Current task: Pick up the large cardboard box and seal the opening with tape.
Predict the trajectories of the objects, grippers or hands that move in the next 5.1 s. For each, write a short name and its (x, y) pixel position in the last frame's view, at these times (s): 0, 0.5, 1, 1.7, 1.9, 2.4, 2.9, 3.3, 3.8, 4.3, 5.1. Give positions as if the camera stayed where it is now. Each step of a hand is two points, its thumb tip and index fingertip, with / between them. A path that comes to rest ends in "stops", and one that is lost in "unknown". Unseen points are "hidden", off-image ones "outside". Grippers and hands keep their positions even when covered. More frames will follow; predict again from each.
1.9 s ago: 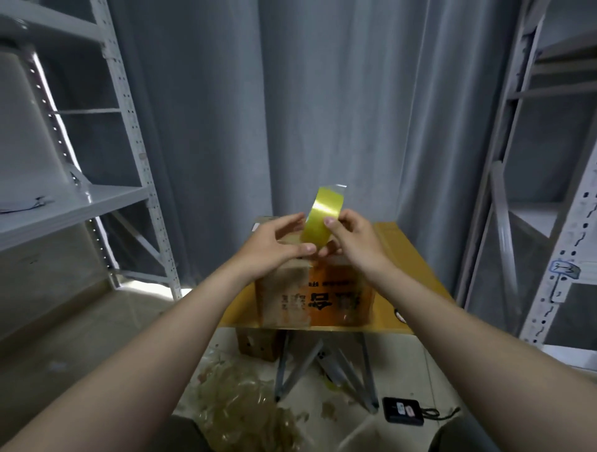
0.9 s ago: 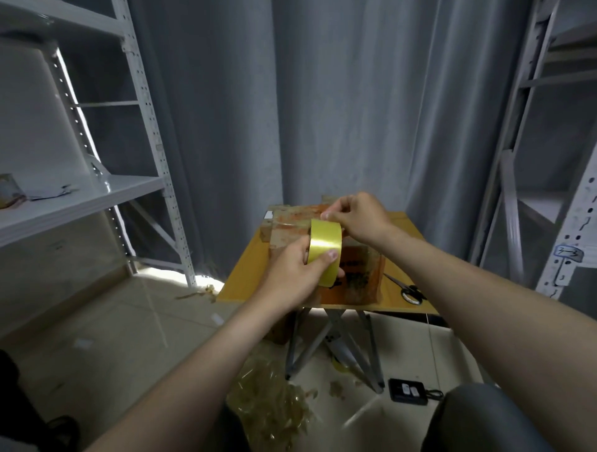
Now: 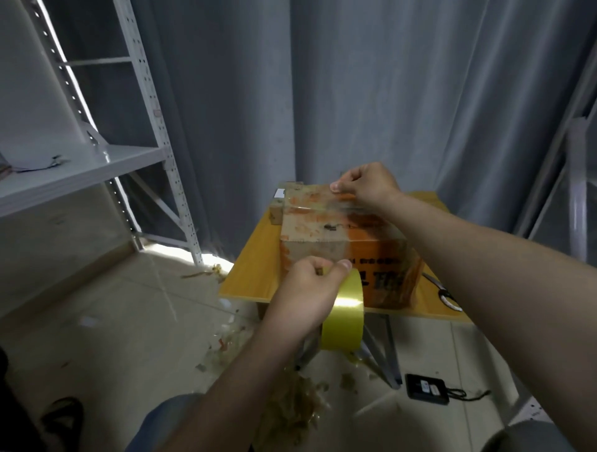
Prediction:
yellow tape roll: (342, 310) (337, 312) (336, 306) (332, 335) (334, 335) (335, 333) (335, 335) (333, 336) (334, 337) (330, 352) (366, 359)
black-handled scissors: (445, 294) (445, 294) (445, 294) (445, 294) (445, 294) (452, 295) (406, 229) (409, 289) (372, 291) (384, 304) (461, 296)
left hand: (344, 253)/(337, 263) (348, 257)/(338, 269) (341, 257)/(332, 279) (336, 294)/(341, 298) (337, 293)/(341, 292) (336, 292)/(337, 293) (334, 291)/(338, 294) (333, 292)/(336, 293) (337, 294)/(340, 299) (333, 306)/(343, 314) (380, 316)/(380, 321)
right hand: (328, 187)/(338, 193) (332, 204)/(345, 180) (296, 216)/(313, 210) (382, 185)/(369, 176) (463, 236)/(455, 234) (447, 295)/(472, 302) (396, 243)/(400, 244) (414, 306)/(417, 301) (377, 305)/(384, 292) (378, 312)/(391, 296) (448, 296)/(464, 302)

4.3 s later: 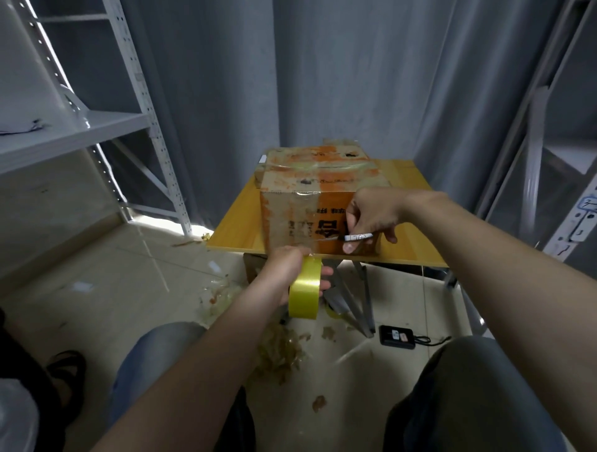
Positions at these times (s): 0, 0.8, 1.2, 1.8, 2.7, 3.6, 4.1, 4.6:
yellow tape roll: (305, 288) (334, 291) (327, 293) (314, 294) (294, 256) (301, 258) (310, 272) (311, 263)
black-handled scissors: (345, 238) (414, 240) (410, 249) stops
left hand: (307, 249)/(317, 257) (347, 256)/(347, 261) (342, 256)/(339, 261) (325, 245)/(326, 258) (295, 228)/(292, 219) (296, 210)/(300, 212) (322, 233)/(311, 238) (321, 222)/(318, 230)
right hand: (344, 250)/(356, 238) (410, 244)/(423, 249) (391, 154)/(389, 169) (288, 201)/(292, 180) (287, 203)/(293, 204) (301, 153)/(305, 156) (316, 161)/(321, 164) (314, 153)/(317, 157)

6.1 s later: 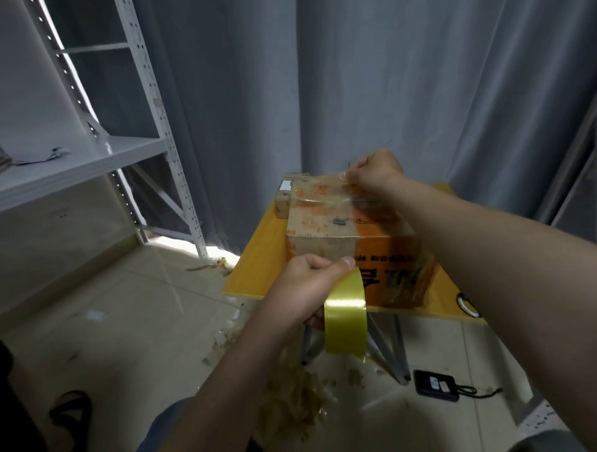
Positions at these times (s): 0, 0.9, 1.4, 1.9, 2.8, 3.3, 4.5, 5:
yellow tape roll: (345, 312) (342, 304) (339, 330) (329, 344) (340, 375) (341, 367) (330, 334) (333, 341)
left hand: (351, 255)/(340, 272) (344, 256)/(338, 263) (347, 274)/(342, 285) (341, 296)/(339, 305) (344, 321)/(337, 340) (346, 319)/(338, 328) (304, 300)/(287, 271) (299, 292)/(288, 268)
right hand: (338, 176)/(349, 180) (298, 204)/(317, 199) (297, 210)/(318, 202) (296, 210)/(318, 216) (295, 209)/(316, 211) (360, 196)/(346, 197) (414, 286)/(427, 271) (429, 269)/(439, 261)

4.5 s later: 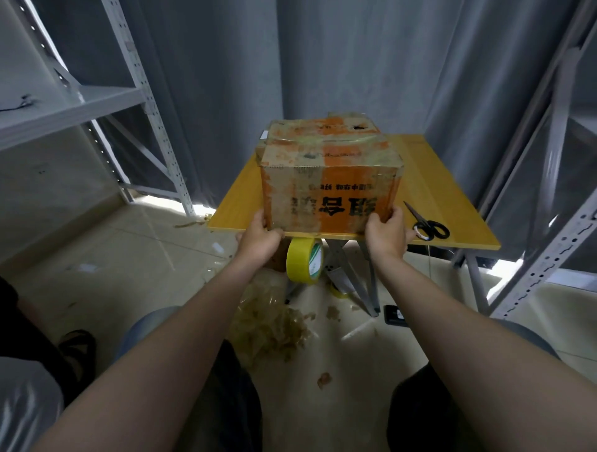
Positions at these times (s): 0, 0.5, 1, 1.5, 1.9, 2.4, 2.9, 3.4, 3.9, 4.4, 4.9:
large orange and brown cardboard box: (330, 177) (328, 178) (329, 134) (332, 145) (337, 143) (337, 144) (335, 145) (335, 146) (332, 142) (331, 159) (340, 182)
yellow tape roll: (304, 260) (305, 261) (311, 190) (325, 143) (320, 144) (316, 195) (312, 212) (315, 214) (306, 197) (308, 132) (321, 128)
left hand: (280, 230)/(266, 207) (275, 220)/(266, 201) (261, 129)/(256, 107) (284, 105)/(291, 93) (284, 110)/(290, 104) (283, 111)/(289, 104) (283, 108)/(286, 96) (274, 161)/(273, 180) (278, 168)/(269, 159) (306, 143)/(291, 121) (314, 160)/(312, 149)
right hand: (376, 215)/(389, 204) (386, 196)/(397, 191) (412, 92)/(419, 80) (381, 101)/(391, 93) (317, 139)/(312, 160) (319, 172)/(305, 201) (323, 186)/(320, 211) (376, 177)/(374, 190) (378, 170)/(378, 170) (404, 139)/(393, 125) (324, 123)/(332, 115)

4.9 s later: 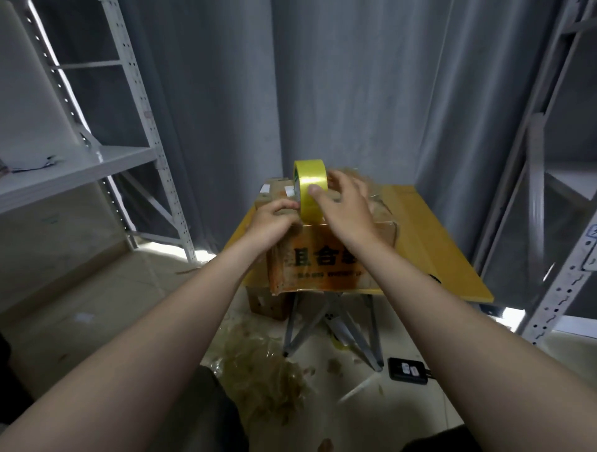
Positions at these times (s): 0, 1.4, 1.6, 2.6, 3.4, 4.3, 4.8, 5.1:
large orange and brown cardboard box: (330, 238) (332, 236) (331, 235) (331, 233) (331, 231) (327, 211) (330, 213) (338, 214)
yellow tape roll: (311, 190) (316, 216) (318, 244) (320, 297) (320, 294) (303, 141) (306, 128) (312, 128)
left hand: (304, 219)/(303, 208) (295, 226)/(291, 213) (294, 227)/(290, 215) (295, 228)/(292, 214) (288, 256)/(271, 260) (293, 144)/(273, 133) (285, 158)/(293, 152) (299, 166)/(297, 155)
right hand: (312, 187)/(320, 179) (317, 193)/(307, 220) (323, 224)/(306, 243) (319, 273)/(310, 289) (369, 245)/(365, 258) (384, 144)/(397, 132) (349, 167)/(360, 154) (308, 122)/(315, 136)

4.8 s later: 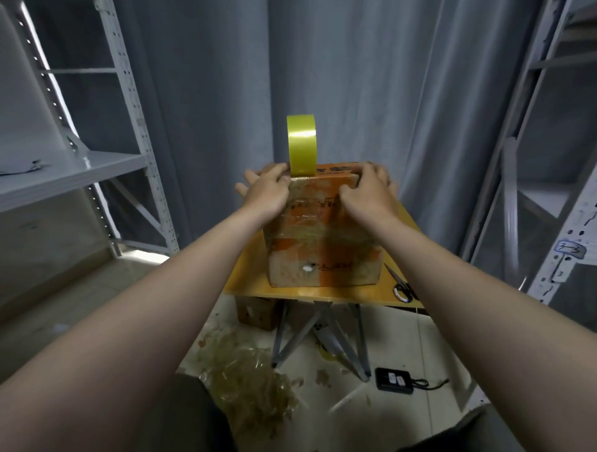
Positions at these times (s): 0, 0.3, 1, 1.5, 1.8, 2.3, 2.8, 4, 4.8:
large orange and brown cardboard box: (324, 226) (331, 226) (330, 225) (330, 223) (330, 224) (329, 223) (330, 224) (328, 254) (333, 249)
yellow tape roll: (302, 145) (309, 145) (311, 155) (317, 209) (319, 236) (316, 268) (319, 271) (312, 201) (315, 197)
left hand: (282, 172)/(289, 166) (296, 181)/(293, 170) (291, 185)/(288, 175) (290, 185)/(286, 175) (290, 184)/(286, 174) (291, 184)/(287, 175) (293, 195)/(257, 163) (286, 222)/(304, 211) (318, 245)/(303, 209)
right hand: (342, 182)/(352, 171) (306, 141)/(311, 153) (312, 144)/(315, 160) (318, 201)/(318, 215) (321, 225)/(322, 241) (318, 245)/(321, 267) (347, 236)/(350, 246) (363, 223)/(359, 207) (311, 203)/(315, 209)

